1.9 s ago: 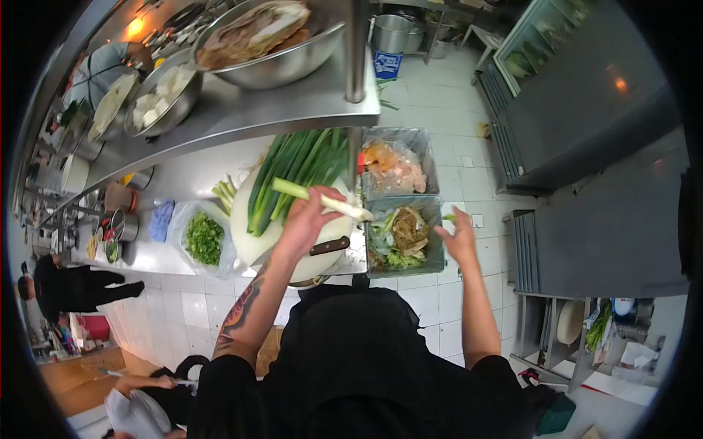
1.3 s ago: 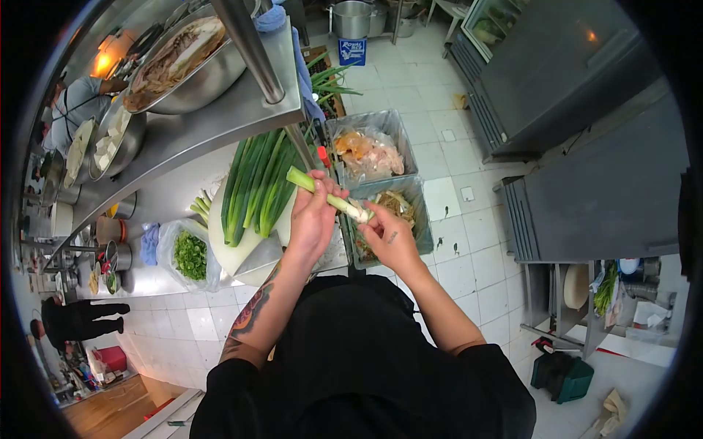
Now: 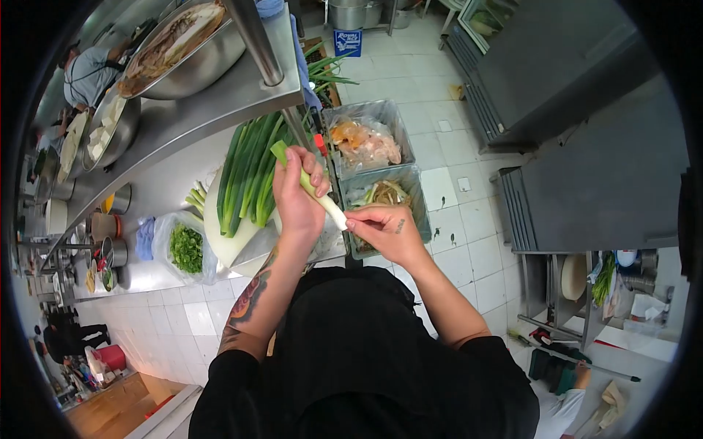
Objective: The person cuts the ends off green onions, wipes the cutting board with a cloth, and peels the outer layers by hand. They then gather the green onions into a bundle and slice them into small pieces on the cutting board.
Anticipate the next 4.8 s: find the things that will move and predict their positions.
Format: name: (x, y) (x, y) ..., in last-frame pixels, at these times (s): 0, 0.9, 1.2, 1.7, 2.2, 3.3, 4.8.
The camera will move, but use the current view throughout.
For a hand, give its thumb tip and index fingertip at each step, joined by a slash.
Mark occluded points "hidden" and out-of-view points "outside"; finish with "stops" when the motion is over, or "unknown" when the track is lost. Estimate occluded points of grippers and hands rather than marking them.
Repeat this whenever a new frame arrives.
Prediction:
trimmed white green onion stalk: (312, 189) (321, 191) (315, 198) (298, 203) (264, 230) (188, 211) (188, 211)
kitchen knife with brown handle: (253, 264) (253, 264) (253, 264) (253, 264) (253, 264) (217, 267) (295, 264)
bunch of green onion leaves: (250, 170) (250, 170) (250, 170) (250, 170) (250, 170) (250, 170) (270, 166)
left hand: (285, 147)/(300, 148) (290, 144)/(319, 163) (272, 144)/(305, 161) (259, 170)/(276, 166) (247, 224)/(252, 206) (239, 218)/(223, 180) (256, 197)/(285, 201)
right hand: (350, 222)/(346, 209) (352, 213)/(343, 213) (336, 242)/(330, 245) (333, 228)/(335, 213) (296, 257)/(297, 246) (312, 269)/(309, 259) (351, 283)/(355, 275)

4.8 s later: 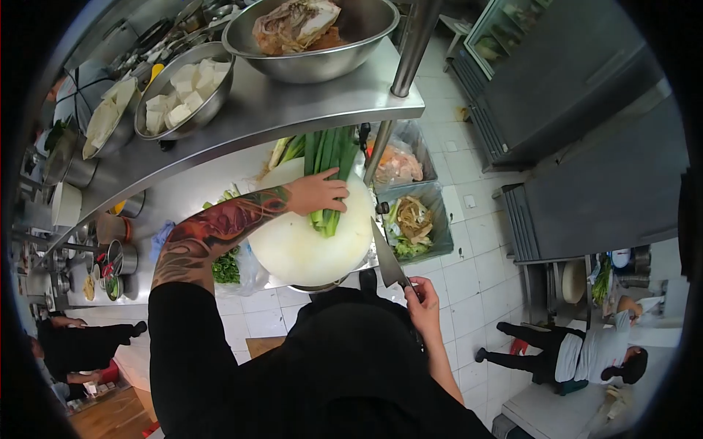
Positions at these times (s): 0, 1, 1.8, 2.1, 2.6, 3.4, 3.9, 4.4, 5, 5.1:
kitchen knife with brown handle: (390, 261) (398, 235) (414, 269) (365, 272) (338, 246) (344, 226) (373, 210) (346, 194) (339, 205) (338, 198)
bunch of green onion leaves: (328, 173) (284, 192) (313, 186) (249, 185) (157, 259) (229, 271) (286, 238) (286, 240) (281, 245) (279, 246)
left hand: (311, 204)/(343, 208) (295, 224)/(313, 204) (323, 224)/(343, 216) (273, 189)/(261, 167) (171, 259)/(147, 252) (243, 272)/(235, 240) (327, 212)/(307, 182) (328, 232)/(296, 188) (334, 224)/(300, 185) (333, 232)/(299, 190)
right hand: (407, 285)/(410, 278) (413, 264)/(416, 248) (426, 298)/(430, 280) (390, 287)/(388, 269) (372, 266)/(366, 250) (360, 252)/(356, 236) (386, 231)/(385, 215) (364, 210)/(357, 194) (360, 218)/(352, 201) (361, 213)/(355, 195)

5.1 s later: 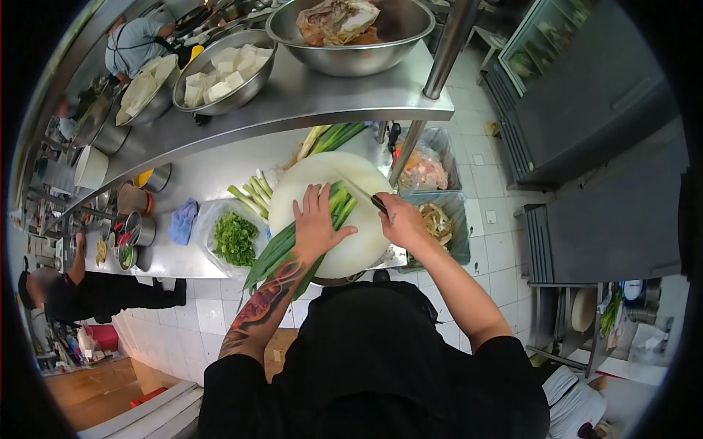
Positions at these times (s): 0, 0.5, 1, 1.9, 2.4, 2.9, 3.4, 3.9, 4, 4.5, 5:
kitchen knife with brown handle: (362, 193) (357, 194) (354, 198) (357, 199) (340, 194) (347, 199) (343, 198) (346, 199) (339, 197) (342, 199) (345, 199)
bunch of green onion leaves: (299, 235) (299, 237) (303, 238) (298, 241) (296, 245) (297, 244) (293, 247) stops
left hand: (353, 228)/(325, 181) (352, 227)/(323, 183) (344, 221)/(329, 186) (340, 224)/(340, 205) stops
right hand: (383, 211)/(379, 193) (380, 213)/(375, 195) (374, 214)/(377, 205) (381, 220)/(390, 215) (360, 207)/(372, 205) (372, 216)/(386, 213) (363, 211)/(376, 209) stops

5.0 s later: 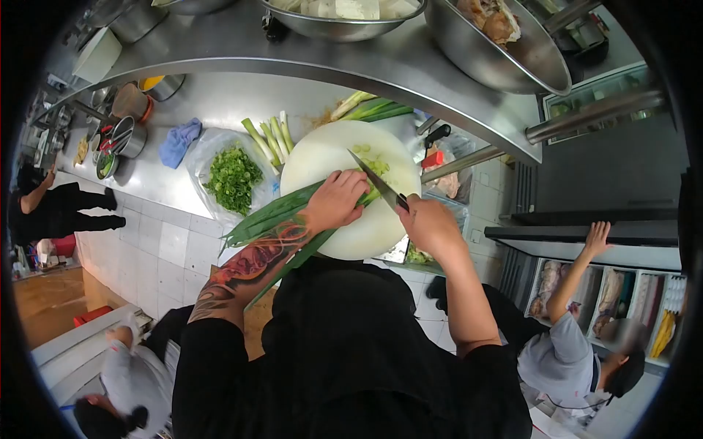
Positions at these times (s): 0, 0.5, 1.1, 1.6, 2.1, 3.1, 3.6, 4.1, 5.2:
kitchen knife with brown handle: (381, 184) (368, 173) (381, 193) (366, 177) (366, 179) (365, 183) (361, 182) (362, 184) (374, 192)
left hand: (358, 205)/(366, 187) (358, 207)/(364, 190) (357, 212)/(363, 192) (357, 212)/(364, 190) (357, 211)/(364, 192) (354, 219)/(360, 196) (354, 215)/(361, 195) (352, 215)/(358, 195) (353, 219)/(353, 201)
right hand: (395, 203)/(407, 205) (383, 195)/(395, 194) (399, 221)/(411, 221) (382, 199)/(392, 199) (383, 211)/(383, 212) (379, 209)/(388, 207) (383, 208)/(385, 209) (372, 208)/(382, 212) (387, 226)/(397, 223)

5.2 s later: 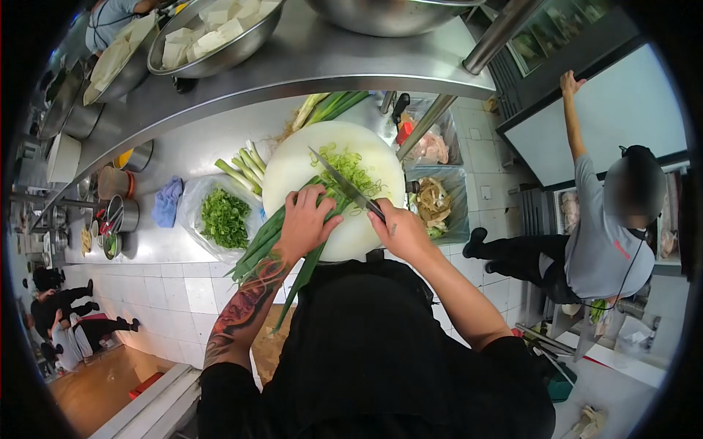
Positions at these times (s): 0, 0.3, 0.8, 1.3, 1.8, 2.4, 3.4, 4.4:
kitchen knife with brown handle: (348, 185) (344, 188) (327, 187) (324, 184) (332, 195) (326, 188) (334, 206) (323, 194)
right hand: (371, 213)/(381, 207) (368, 213)/(379, 208) (353, 210)/(364, 209) (347, 201)/(359, 201) (355, 213)/(373, 210) (348, 209)/(362, 207) (357, 229)/(371, 228) (345, 208)/(360, 205)

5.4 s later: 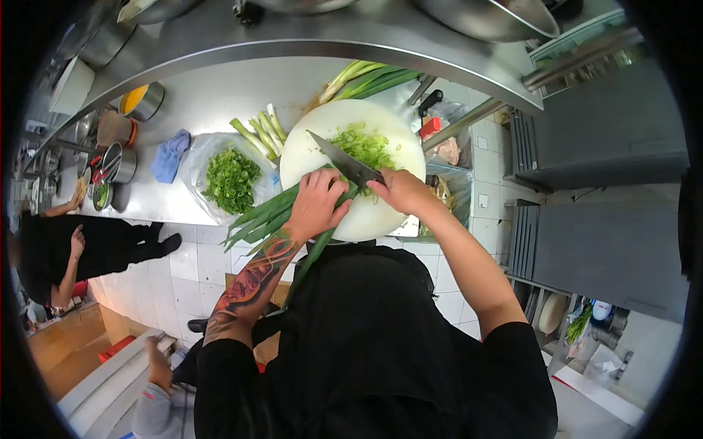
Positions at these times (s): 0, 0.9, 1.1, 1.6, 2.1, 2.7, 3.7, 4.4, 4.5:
kitchen knife with brown handle: (350, 165) (381, 167) (378, 179) (375, 182) (368, 180) (354, 167) (360, 177) (359, 168) (359, 176)
right hand: (369, 182)/(382, 184) (401, 191)/(410, 188) (401, 202)/(411, 198) (396, 204)/(407, 200) (389, 203)/(402, 202) (376, 184)/(388, 183) (378, 194)/(392, 191) (380, 186)/(392, 186) (381, 195)/(392, 192)

